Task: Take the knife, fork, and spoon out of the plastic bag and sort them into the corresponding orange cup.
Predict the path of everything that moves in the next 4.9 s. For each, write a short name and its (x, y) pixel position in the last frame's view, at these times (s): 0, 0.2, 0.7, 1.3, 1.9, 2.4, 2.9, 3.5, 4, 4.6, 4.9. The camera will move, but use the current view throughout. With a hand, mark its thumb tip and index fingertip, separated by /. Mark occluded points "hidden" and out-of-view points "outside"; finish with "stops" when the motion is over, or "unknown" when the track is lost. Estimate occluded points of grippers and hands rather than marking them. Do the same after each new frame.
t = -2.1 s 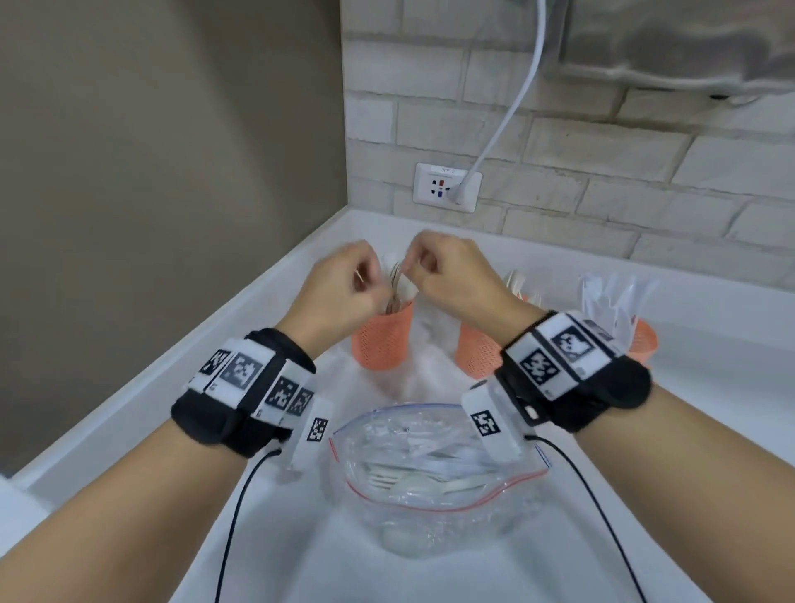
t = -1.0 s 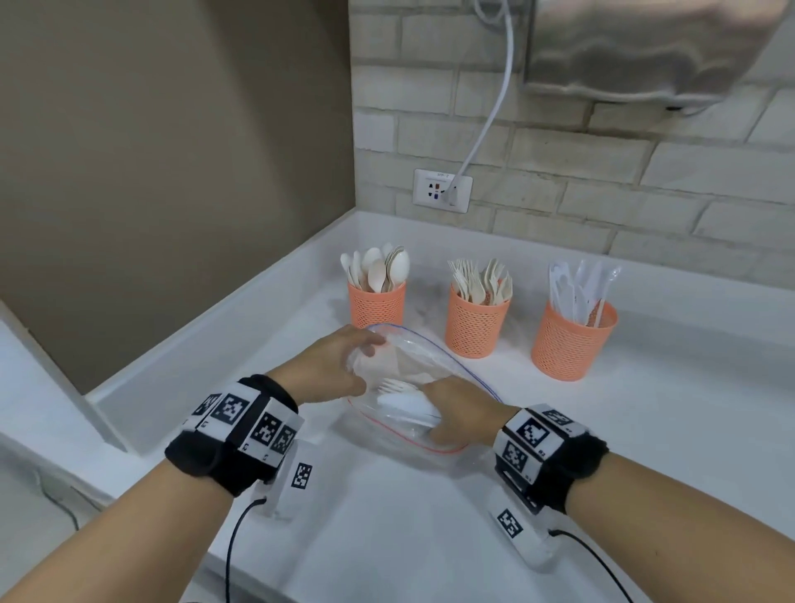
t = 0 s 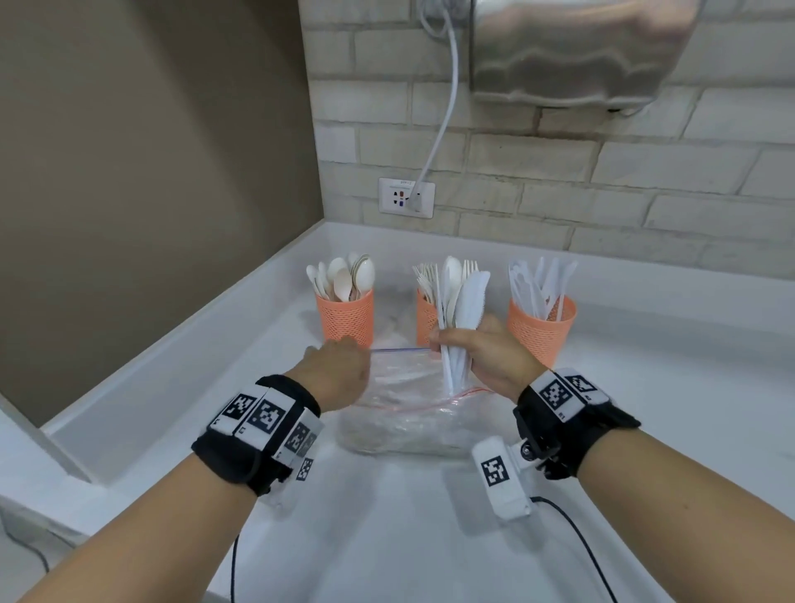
clear zip plastic bag: (410, 408) (457, 439) stops
bunch of white plastic cutlery: (456, 323) (452, 326) (454, 320) (456, 323) (459, 315) (450, 297) (452, 302) (441, 294) (433, 289) (431, 289) (438, 287)
pair of white plastic knives: hidden hidden hidden hidden (527, 303) (551, 267) hidden hidden hidden hidden hidden
few white plastic knives: hidden hidden hidden hidden hidden hidden hidden hidden (465, 295) (465, 288) (444, 255)
left hand: (366, 366)/(364, 365) (453, 427)/(427, 352) (473, 306)/(464, 308) (476, 316)/(492, 316) (479, 317)/(484, 323) (473, 296)/(480, 296) (475, 303)/(479, 302) (461, 318)/(472, 294) (436, 287)/(456, 293) (457, 303)/(468, 280) (461, 298)/(456, 276)
right hand: (428, 340)/(426, 322) (422, 335)/(422, 316) (425, 303)/(418, 294) (457, 285)/(452, 319) (527, 269)/(509, 272) (548, 265)/(537, 271) (486, 258)/(477, 254) (438, 280)/(448, 287) (461, 270)/(450, 277) (450, 288)/(443, 283) (423, 273)/(432, 273)

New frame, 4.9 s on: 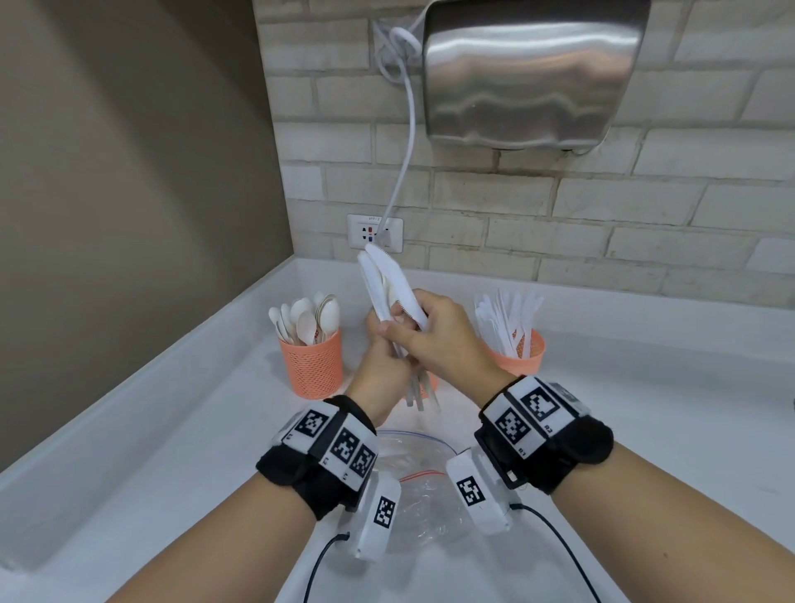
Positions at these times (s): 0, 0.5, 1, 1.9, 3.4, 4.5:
bunch of white plastic cutlery: (397, 333) (401, 329) (408, 322) (412, 327) (369, 325) (348, 338)
few white plastic knives: (404, 298) (425, 320) (447, 323) (549, 247) hidden hidden
left hand: (424, 341)/(419, 317) (434, 362)/(409, 293) (423, 324)/(440, 324) (424, 322)/(437, 331) (407, 335)/(398, 312) (355, 352)/(369, 350)
right hand: (382, 318)/(392, 318) (415, 317)/(401, 326) (439, 306)/(424, 313) (533, 245)/(521, 248) (390, 304)/(384, 299) (313, 315)/(342, 274)

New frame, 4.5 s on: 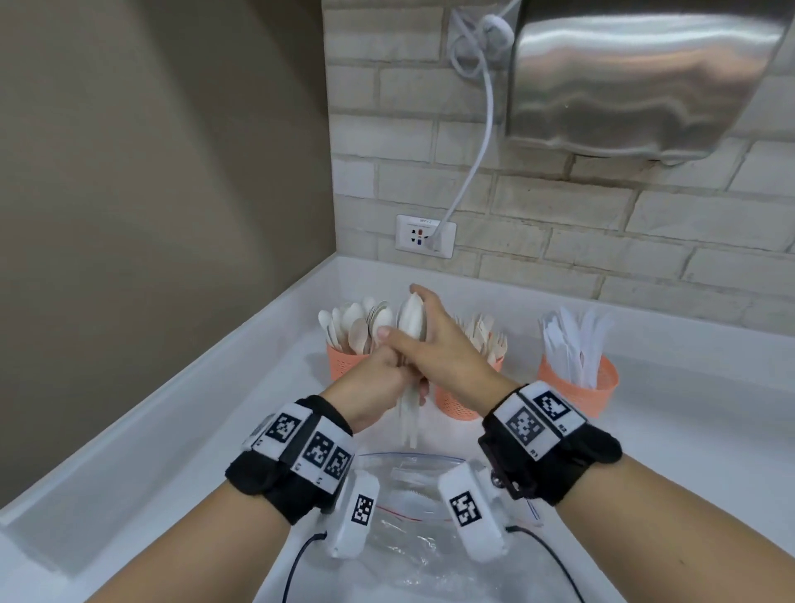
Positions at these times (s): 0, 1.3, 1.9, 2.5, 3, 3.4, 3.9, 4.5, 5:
clear zip plastic bag: (416, 525) (416, 525) (418, 521) (448, 487) (461, 488) (452, 467) (425, 475) (464, 503) (464, 503)
bunch of white plastic cutlery: (410, 354) (355, 339) hidden hidden hidden hidden hidden hidden hidden
bunch of white plastic cutlery: hidden (421, 495) (412, 506) (461, 458) (496, 441) (563, 417) (564, 419) (522, 416) (498, 406)
left hand: (418, 370)/(436, 371) (336, 292)/(336, 293) (373, 495)/(376, 458) (401, 437)/(426, 429) (427, 467)/(440, 429) (372, 442)/(380, 456) (388, 412)/(378, 388) (551, 436)/(548, 416) (526, 403)/(530, 413)
right hand: (376, 328)/(405, 283) (362, 299)/(362, 281) (444, 558)/(423, 481) (455, 499)/(437, 459) (466, 485)/(482, 471) (522, 409)/(533, 421) (535, 366)/(547, 403) (514, 345)/(490, 376) (509, 382)/(519, 407)

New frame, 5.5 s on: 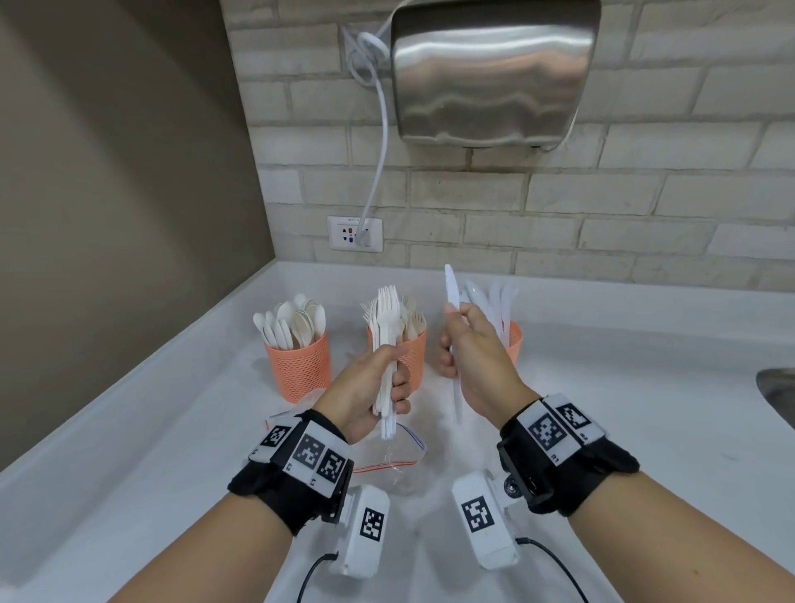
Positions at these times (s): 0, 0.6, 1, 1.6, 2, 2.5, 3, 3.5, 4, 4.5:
bunch of white plastic cutlery: (388, 358) (403, 365) (400, 354) (394, 341) (395, 341) (409, 335) (386, 331) (379, 336) (316, 331) (301, 327)
pair of white plastic knives: (455, 333) (440, 344) (444, 347) (535, 260) hidden hidden hidden hidden hidden hidden
white plastic knife: hidden hidden hidden hidden (406, 352) (469, 300) hidden hidden hidden hidden
white plastic forks: hidden hidden hidden hidden hidden hidden (401, 316) (402, 329) (408, 281) (382, 320)
left hand: (410, 348)/(412, 349) (423, 376)/(437, 375) (421, 352)/(437, 357) (422, 346)/(416, 347) (402, 344)/(411, 346) (422, 339)/(435, 336) (395, 328)/(411, 328) (392, 327)/(411, 333) (330, 329)/(342, 334) (317, 318)/(316, 341)
right hand: (446, 308)/(443, 318) (400, 341)/(407, 346) (426, 333)/(422, 327) (528, 252)/(518, 248) (491, 267)/(503, 259) (480, 260)/(487, 239) (501, 299)/(490, 301) (383, 310)/(392, 310) (408, 253)/(402, 263) (389, 288)/(393, 280)

